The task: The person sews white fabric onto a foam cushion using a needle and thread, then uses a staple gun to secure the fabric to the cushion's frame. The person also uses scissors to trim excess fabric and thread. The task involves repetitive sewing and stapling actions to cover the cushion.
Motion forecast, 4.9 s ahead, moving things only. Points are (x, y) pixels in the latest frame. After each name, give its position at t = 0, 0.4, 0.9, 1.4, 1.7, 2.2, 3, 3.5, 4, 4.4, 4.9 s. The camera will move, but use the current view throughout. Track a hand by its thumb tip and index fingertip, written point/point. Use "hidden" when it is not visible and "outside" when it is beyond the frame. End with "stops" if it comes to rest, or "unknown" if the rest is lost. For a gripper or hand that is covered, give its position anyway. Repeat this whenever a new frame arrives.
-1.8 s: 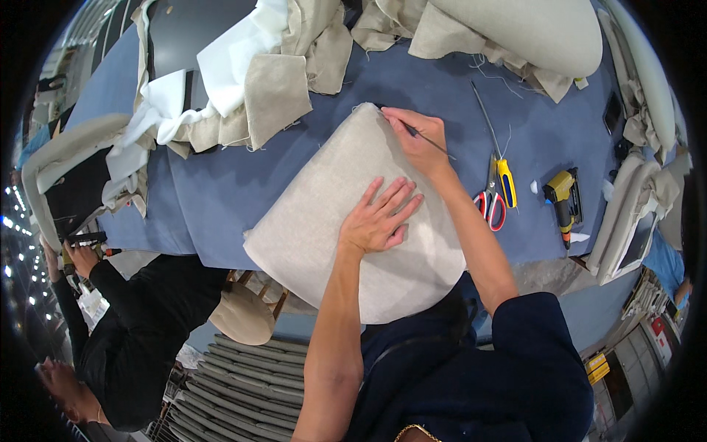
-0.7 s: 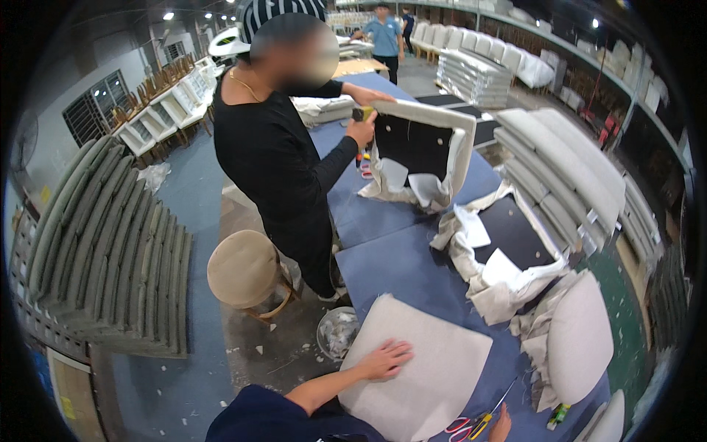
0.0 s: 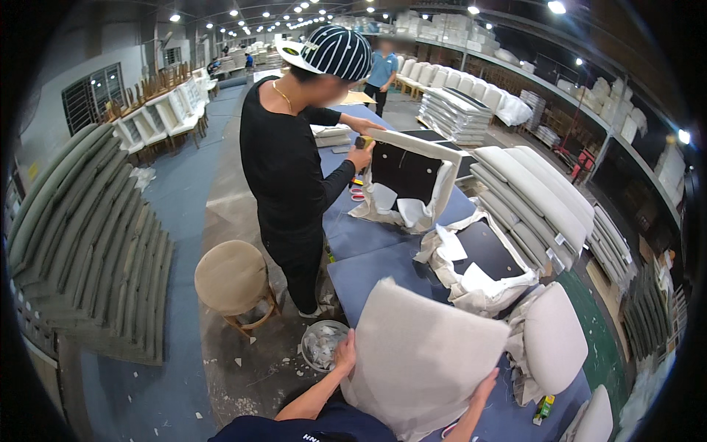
beige fabric-covered seat cushion: (422, 359) (453, 353) (400, 365) stops
red and white scissors: (459, 422) (459, 422) (459, 422) (459, 422) (457, 418) (459, 425) outside outside outside outside outside
left hand: (355, 331)/(359, 342) (371, 298)/(390, 293) (349, 369)/(346, 370) (328, 398)/(318, 384) (290, 425)/(288, 425) (290, 434)/(289, 432) (339, 408)/(342, 406) (381, 434)/(391, 437) (379, 433)/(389, 435) (375, 429)/(386, 432) (374, 428)/(387, 431)
right hand: (500, 369)/(488, 370) (505, 387)/(503, 381) (442, 423)/(451, 416) (449, 419)/(457, 412) (454, 420)/(464, 415) (455, 430)/(465, 425) outside outside outside outside outside

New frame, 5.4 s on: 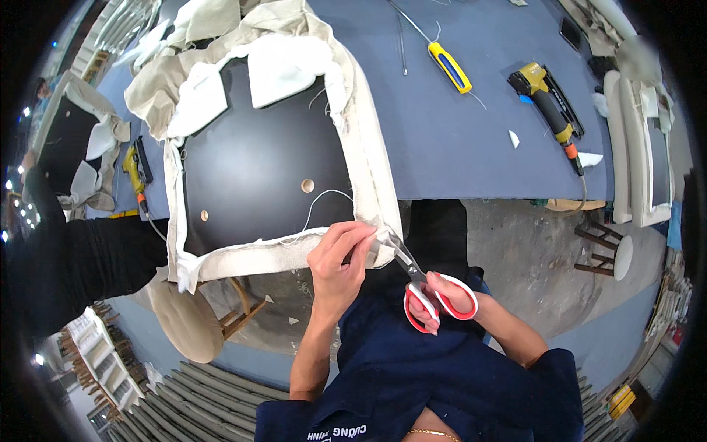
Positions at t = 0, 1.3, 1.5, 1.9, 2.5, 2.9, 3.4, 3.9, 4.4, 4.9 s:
beige fabric-covered seat cushion: (271, 155) (271, 155) (271, 155) (271, 155) (271, 155) (271, 155) (271, 155) (265, 137) stops
red and white scissors: (422, 282) (444, 217) (468, 116) (479, 109) (482, 117) (477, 111) (489, 106) stops
small white foam scrap: hidden (443, 211) (320, 258) (427, 104) stops
small white foam scrap: hidden hidden hidden hidden (387, 250) (251, 294) hidden hidden hidden hidden
left hand: (368, 236)/(369, 230) (365, 262)/(371, 255) (296, 277)/(300, 274) (313, 280)/(310, 273) (394, 255)/(384, 252) (269, 303)/(254, 295) (364, 271)/(380, 254) (426, 184)/(435, 157) (417, 191)/(417, 182) (418, 164)/(412, 161)
right hand: (425, 267)/(425, 313) (439, 194)/(449, 236) (472, 111)/(466, 142) (478, 105)/(466, 114) (477, 106)/(460, 128) (461, 100)/(462, 124) (448, 205)/(455, 172) (425, 197)/(433, 162) (421, 188)/(427, 162) (420, 180)/(421, 161)

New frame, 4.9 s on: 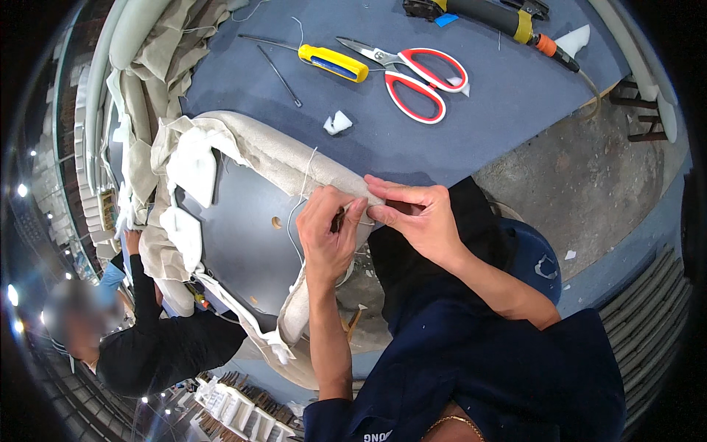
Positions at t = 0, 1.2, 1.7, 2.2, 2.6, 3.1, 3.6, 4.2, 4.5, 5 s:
beige fabric-covered seat cushion: (252, 221) (250, 222) (248, 215) (246, 210) (247, 207) (252, 208) (253, 214) (250, 227) stops
left hand: (363, 198)/(354, 199) (368, 219)/(353, 205) (382, 228)/(381, 204) (389, 217)/(376, 194) (396, 201)/(376, 188) (377, 199)/(375, 193) (368, 211)/(357, 203) (360, 193)/(346, 203) (361, 193)/(346, 204) (354, 180)/(339, 198)
right hand: (374, 211)/(370, 186) (376, 205)/(369, 192) (390, 187)/(384, 170) (399, 170)/(389, 150) (402, 170)/(393, 146) (390, 180)/(385, 157) (372, 210)/(364, 176) (367, 215)/(367, 190) (365, 215)/(367, 200) (365, 205)/(364, 177)

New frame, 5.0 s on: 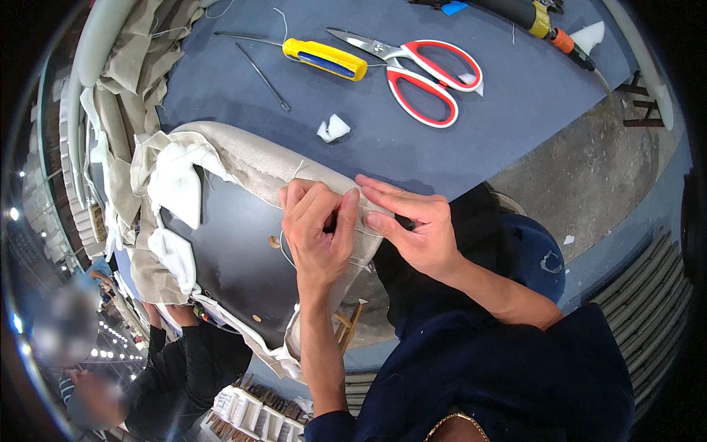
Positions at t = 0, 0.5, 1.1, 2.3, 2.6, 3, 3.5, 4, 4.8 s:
beige fabric-covered seat cushion: (243, 238) (240, 253) (242, 263) (225, 269) (235, 263) (235, 249) (234, 253) (246, 249) (240, 238)
yellow and black staple gun: (503, 9) outside (527, 228) (429, 224) (531, 109) (532, 61) stops
yellow-handled screwdriver: (291, 48) (291, 48) (291, 48) (291, 48) (291, 48) (291, 48) (275, 12) (378, 231) (390, 271)
left hand: (357, 193)/(341, 215) (357, 182)/(335, 204) (365, 178)/(350, 183) (332, 169)/(325, 163) (327, 166)/(319, 158) (277, 146)/(272, 136) (275, 147)/(269, 138) (273, 144)/(269, 134) (256, 159)/(254, 149)
right hand: (370, 221)/(367, 189) (483, 9)/outside (505, 224)/(520, 165) (403, 237)/(446, 196) (494, 135)/(527, 88) (391, 73)/(385, 40) (318, 78)/(327, 39) (371, 200)/(374, 177) (340, 327)/(353, 283)

